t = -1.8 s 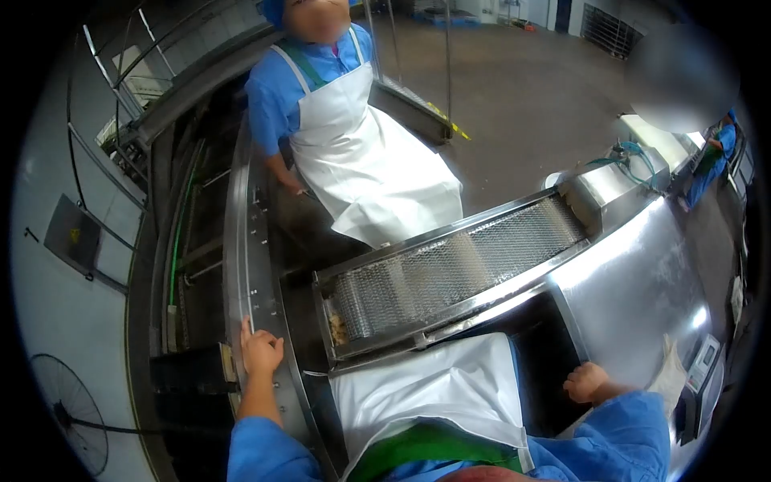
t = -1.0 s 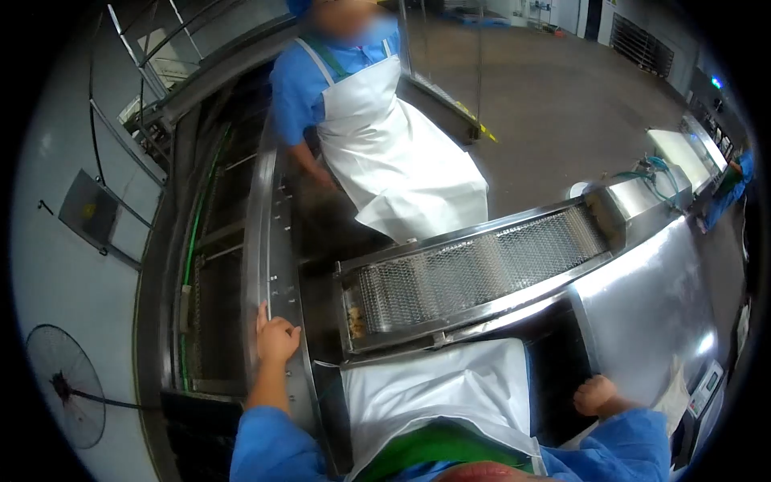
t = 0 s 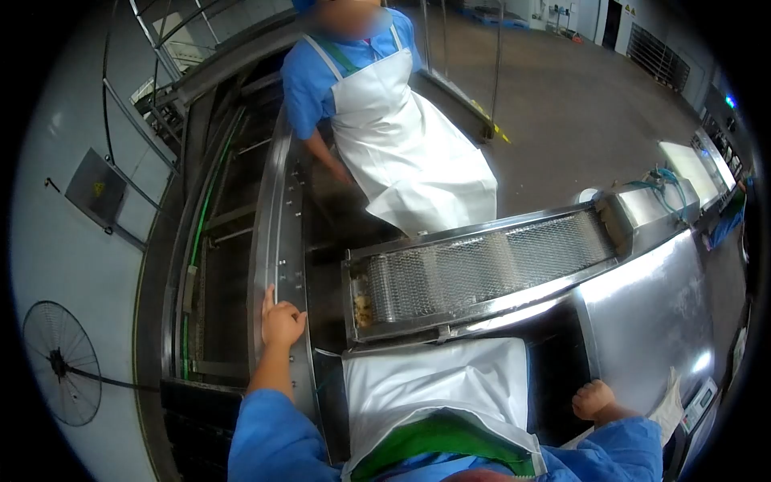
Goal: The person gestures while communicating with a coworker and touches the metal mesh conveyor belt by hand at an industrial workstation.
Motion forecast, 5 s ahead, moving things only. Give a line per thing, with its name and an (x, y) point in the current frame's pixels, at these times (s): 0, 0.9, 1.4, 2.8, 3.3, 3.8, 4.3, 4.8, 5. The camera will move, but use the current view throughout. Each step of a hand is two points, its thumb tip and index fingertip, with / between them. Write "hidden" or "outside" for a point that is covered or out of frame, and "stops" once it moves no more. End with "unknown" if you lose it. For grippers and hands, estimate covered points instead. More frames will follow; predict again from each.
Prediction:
left hand: (302, 315)/(298, 318) (302, 314)/(297, 317) (301, 315)/(297, 318) (469, 374)/(459, 359) (458, 388)/(451, 376) (456, 400)/(449, 387) (426, 399)/(422, 383) (421, 397)/(418, 379) (435, 383)/(433, 364)

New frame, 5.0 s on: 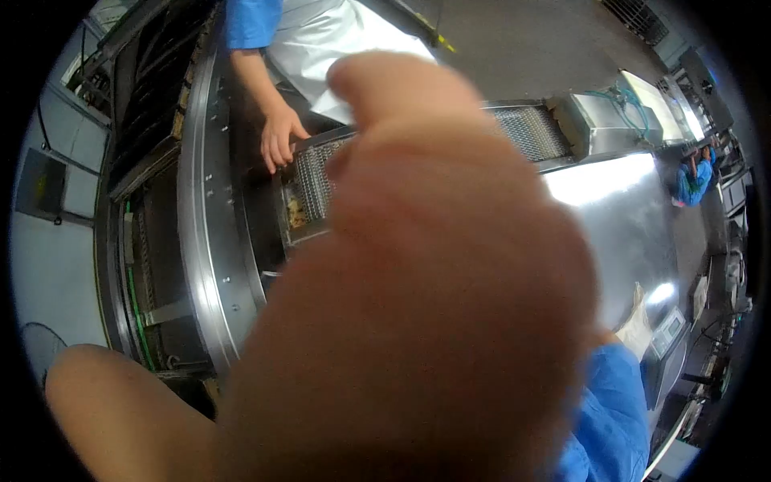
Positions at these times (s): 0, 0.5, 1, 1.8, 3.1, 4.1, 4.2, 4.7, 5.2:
left hand: (357, 259)/(353, 236) (331, 254)/(331, 227) (259, 300)/(255, 285) (234, 262)/(223, 237) (234, 252)/(231, 245) stops

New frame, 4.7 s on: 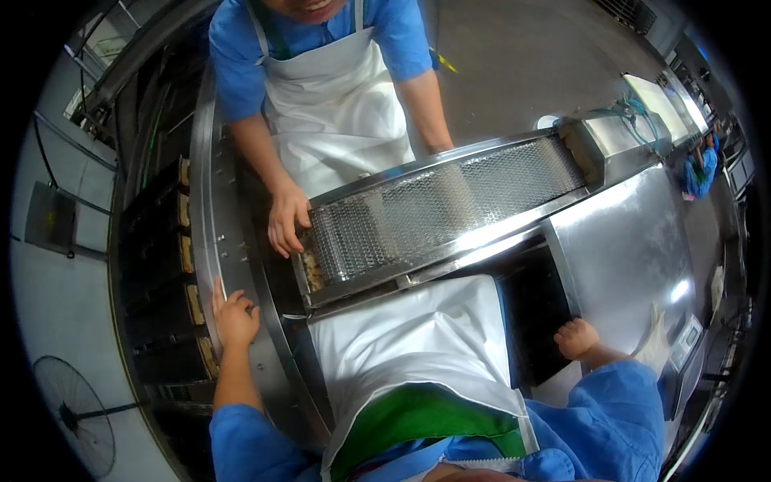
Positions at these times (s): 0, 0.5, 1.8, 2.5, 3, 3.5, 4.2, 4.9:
right hand: (561, 342)/(563, 341) (562, 342)/(564, 342) (561, 343)/(563, 341) (560, 343)/(562, 341) (561, 343)/(563, 340) (496, 265)/(498, 260) outside (336, 6)/outside

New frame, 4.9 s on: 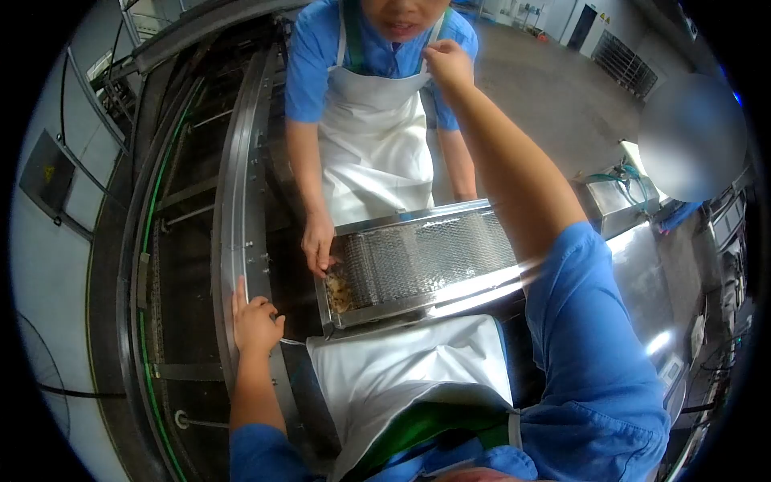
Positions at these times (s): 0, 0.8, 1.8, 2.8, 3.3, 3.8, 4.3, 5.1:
right hand: (420, 53)/(430, 41) (426, 25)/(431, 24) (429, 34)/(435, 34) (430, 22)/(429, 23) (419, 73)/(410, 69) (446, 137)/(420, 134) (477, 192)/(468, 188) (494, 238)/(480, 232)

